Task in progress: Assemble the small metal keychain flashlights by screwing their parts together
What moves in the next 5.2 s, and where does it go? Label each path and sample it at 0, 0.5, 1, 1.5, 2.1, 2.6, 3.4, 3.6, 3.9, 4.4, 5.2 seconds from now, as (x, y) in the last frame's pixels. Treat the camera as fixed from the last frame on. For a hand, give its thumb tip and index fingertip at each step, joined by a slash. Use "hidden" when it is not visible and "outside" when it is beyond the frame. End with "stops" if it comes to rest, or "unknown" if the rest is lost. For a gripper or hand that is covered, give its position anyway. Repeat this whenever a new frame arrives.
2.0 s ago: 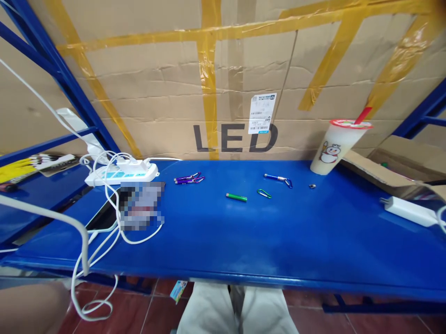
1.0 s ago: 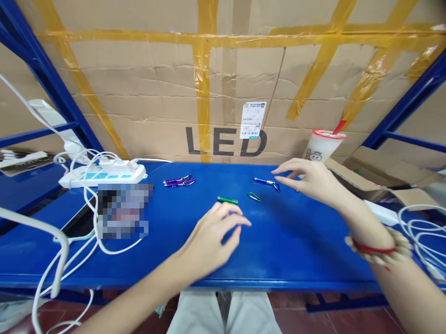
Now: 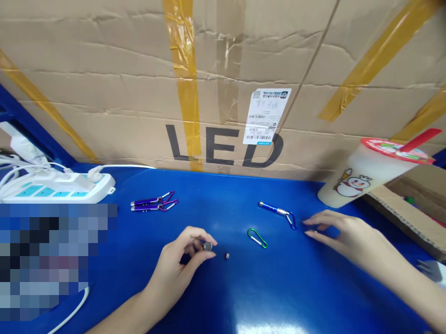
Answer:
green flashlight body: (205, 246) (215, 254) (229, 282) (226, 293) (216, 279) (221, 279) (231, 264) (226, 260) (231, 270) (234, 290) (228, 276)
small metal end cap: (311, 229) (311, 229) (311, 229) (311, 229) hidden hidden (248, 266) (243, 273) (245, 290) (247, 320) (235, 292)
silver button battery: (226, 256) (225, 263) (230, 292) hidden hidden hidden hidden hidden hidden hidden hidden
left hand: (209, 247)/(209, 244) (212, 263)/(207, 258) (237, 306)/(224, 289) (232, 305)/(231, 300) (219, 284)/(221, 280) (224, 295)/(227, 297) (221, 290)/(228, 298) (220, 286)/(230, 294) (226, 296)/(232, 306) (233, 319)/(241, 330) (228, 298)/(245, 302)
right hand: (306, 229)/(302, 227) (227, 266)/(221, 266) (227, 293)/(224, 292) (221, 300)/(226, 288) (312, 231)/(309, 225) (287, 223)/(281, 214) (246, 267)/(238, 256) (244, 278)/(236, 264) (242, 297)/(243, 292) outside/(250, 319) (230, 315)/(246, 303)

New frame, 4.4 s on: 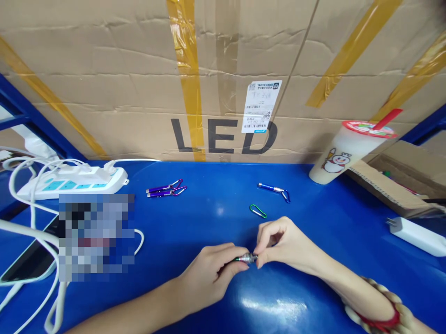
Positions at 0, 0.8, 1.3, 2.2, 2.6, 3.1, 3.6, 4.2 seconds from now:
green flashlight body: (241, 258) (237, 245) (236, 241) (244, 250) (236, 245) (237, 246) (238, 247) (231, 239)
small metal end cap: (254, 257) (245, 242) (249, 240) (253, 251) (237, 249) (232, 249) (227, 249) (236, 237)
left hand: (244, 257)/(250, 265) (239, 244)/(252, 247) (241, 241)/(244, 253) (240, 249)/(246, 255) (237, 253)/(240, 246) (245, 255)/(243, 237) (238, 261)/(241, 251) (232, 239)/(241, 235)
right hand: (256, 274)/(256, 253) (242, 253)/(253, 249) (256, 245)/(251, 243) (248, 250)/(250, 255) (243, 249)/(248, 248) unknown

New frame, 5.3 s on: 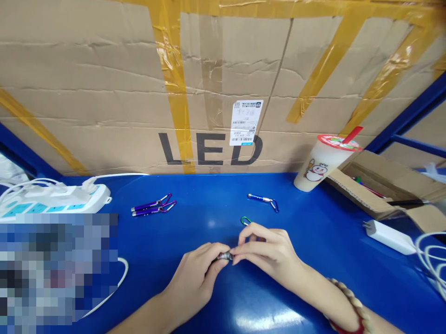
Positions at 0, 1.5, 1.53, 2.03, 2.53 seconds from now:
green flashlight body: (222, 255) (224, 264) (224, 263) (221, 256) (212, 247)
small metal end cap: (231, 257) (231, 263) (230, 263) (228, 254) (238, 231)
left hand: (223, 256)/(231, 262) (224, 261)/(226, 270) (224, 261)/(226, 269) (223, 256)/(232, 254) (218, 245)/(223, 243)
right hand: (237, 255)/(231, 256) (229, 260)/(231, 262) (228, 260)/(231, 261) (227, 253)/(238, 260) (242, 230)/(242, 231)

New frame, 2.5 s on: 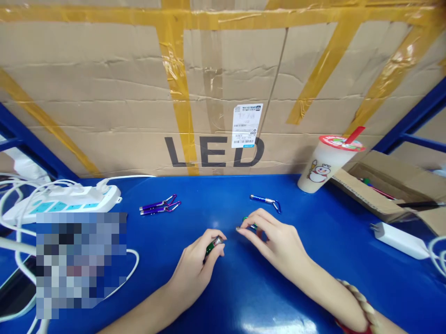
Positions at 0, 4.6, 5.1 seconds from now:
right hand: (241, 228)/(242, 229) (344, 169)/(349, 170) (376, 150)/(368, 150)

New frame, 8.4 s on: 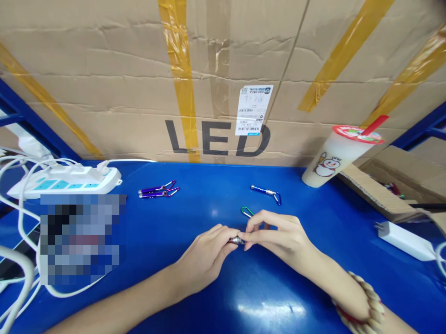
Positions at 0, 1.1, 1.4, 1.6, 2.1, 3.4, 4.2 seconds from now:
left hand: (233, 240)/(242, 245) (232, 240)/(236, 244) (233, 240)/(238, 241) (234, 244)/(242, 244) (231, 241)/(240, 240) (232, 242)/(237, 249) (233, 243)/(230, 251)
right hand: (251, 239)/(241, 243) (234, 242)/(240, 241) (235, 245)/(241, 240) (236, 249)/(240, 245) (233, 244)/(238, 241) (243, 240)/(241, 243) (235, 239)/(239, 245)

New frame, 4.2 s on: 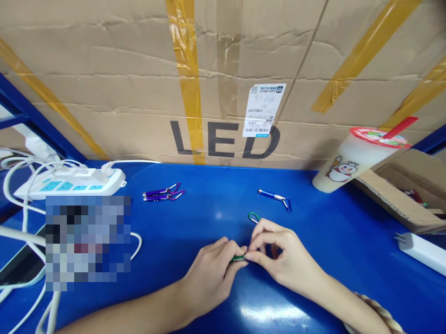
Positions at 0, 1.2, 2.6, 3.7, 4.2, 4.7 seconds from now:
green flashlight body: (237, 258) (239, 249) (239, 256) (246, 267) (243, 259) (239, 252)
left hand: (241, 255)/(239, 263) (237, 251)/(248, 251) (239, 256)/(243, 264) (241, 264)/(263, 259) (243, 259)/(255, 261) (238, 255)/(240, 267)
right hand: (244, 251)/(249, 257) (246, 257)/(244, 251) (241, 257)/(248, 259) (247, 274)/(265, 266) (242, 264)/(255, 257) (259, 251)/(246, 251)

